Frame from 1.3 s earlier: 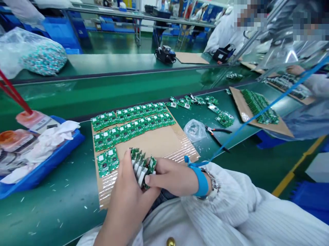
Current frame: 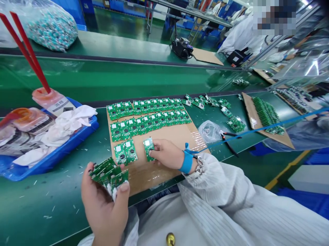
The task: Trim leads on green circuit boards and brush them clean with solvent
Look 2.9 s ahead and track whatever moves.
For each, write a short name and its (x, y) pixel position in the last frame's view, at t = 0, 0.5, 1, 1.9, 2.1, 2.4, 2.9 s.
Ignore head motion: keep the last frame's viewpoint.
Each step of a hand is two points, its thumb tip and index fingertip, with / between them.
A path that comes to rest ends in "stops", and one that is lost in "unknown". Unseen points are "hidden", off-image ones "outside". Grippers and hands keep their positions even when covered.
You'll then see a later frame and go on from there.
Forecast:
stack of green circuit boards: (109, 176) (111, 175) (116, 172) (129, 157) (127, 161) (133, 160) (141, 157)
small green circuit board: (149, 149) (142, 148) (139, 148) (143, 144) stops
small green circuit board: hidden hidden hidden (157, 151) (153, 145) (150, 145) (150, 141)
left hand: (125, 176)/(94, 159) (125, 175)/(96, 159) (128, 172)/(99, 156) (135, 160)/(120, 143) (134, 161)/(114, 145) (140, 162)/(122, 144) (145, 163)/(129, 143)
right hand: (149, 152)/(150, 153) (149, 147)/(144, 143) (144, 146)/(141, 141) (157, 152)/(149, 148) (155, 143)/(150, 135) (154, 142)/(148, 131) (141, 165)/(147, 162)

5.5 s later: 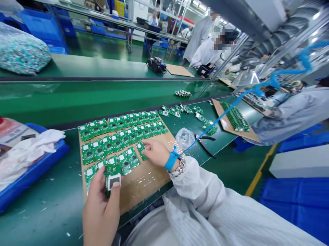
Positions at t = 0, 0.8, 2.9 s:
stack of green circuit boards: (113, 178) (131, 168) hidden
left hand: (117, 178)/(102, 165) (130, 176)/(124, 160) unknown
right hand: (145, 151)/(144, 150) (125, 179)/(135, 179) (151, 158)/(156, 162)

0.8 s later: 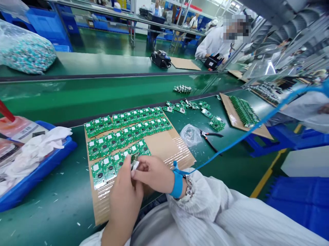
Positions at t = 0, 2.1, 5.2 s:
right hand: (129, 175)/(139, 175) (154, 155)/(160, 159) (187, 94)/(188, 96)

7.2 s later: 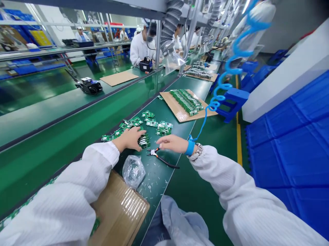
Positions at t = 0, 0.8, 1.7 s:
bunch of green circuit boards: (143, 140) (144, 145) (134, 178)
left hand: (140, 148)/(145, 130) outside outside
right hand: (159, 145)/(155, 144) (147, 149)/(145, 142) (136, 190)/(129, 171)

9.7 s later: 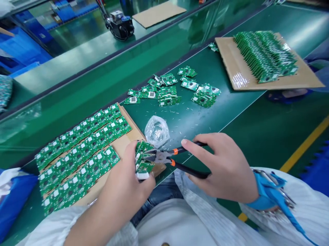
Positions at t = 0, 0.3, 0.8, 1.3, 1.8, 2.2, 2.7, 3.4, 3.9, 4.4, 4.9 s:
black and orange cutting pliers: (176, 158) (173, 156) (173, 155) (168, 153) (168, 151) (176, 146) (171, 156) (166, 160) (165, 157) (163, 154) (165, 150)
bunch of green circuit boards: (144, 160) (143, 159) (143, 159) (144, 159) (147, 154) (140, 152) (133, 170) (132, 175) (135, 173) (140, 172) (143, 158)
left hand: (151, 171)/(141, 141) (150, 168)/(140, 140) (150, 169)/(143, 143) (151, 171)/(142, 148) (153, 165)/(150, 148) (146, 165)/(144, 141) (138, 177)/(135, 145) (138, 177)/(127, 149) (141, 179)/(131, 150) (148, 178)/(138, 149) (149, 171)/(152, 153)
right hand: (190, 161)/(181, 142) (186, 159)/(178, 140) (186, 159)/(178, 139) (183, 157)/(172, 139) (181, 160)/(174, 143) (186, 156)/(182, 133) (185, 156)/(178, 140) (180, 158)/(171, 143) (178, 157)/(171, 141) (178, 153)/(171, 143) (180, 158)/(172, 141)

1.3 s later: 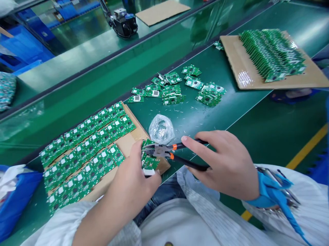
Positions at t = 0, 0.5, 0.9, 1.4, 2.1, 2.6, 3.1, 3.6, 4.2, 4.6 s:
black and orange cutting pliers: (175, 152) (174, 149) (182, 144) (178, 155) (174, 158) (172, 155) (170, 152) (171, 149) (176, 156) (174, 157)
bunch of green circuit boards: (150, 158) (152, 153) (145, 151) (139, 168) (138, 173) (141, 172) (146, 171) (149, 157) (141, 179) (141, 181)
left hand: (157, 169)/(147, 146) (159, 164)/(155, 147) (151, 164)/(149, 140) (144, 175)/(141, 143) (144, 175)/(133, 147) (147, 177)/(137, 148) (154, 176)/(143, 147) (155, 170)/(157, 151) (143, 182)/(143, 152) (141, 189)/(137, 153)
right hand: (190, 156)/(179, 138) (187, 159)/(180, 142) (192, 155)/(188, 132) (192, 155)/(186, 139) (187, 157)/(179, 141) (186, 155)/(179, 140) (185, 151)/(178, 141) (186, 157)/(178, 140) (189, 155)/(184, 139) (195, 151)/(183, 142)

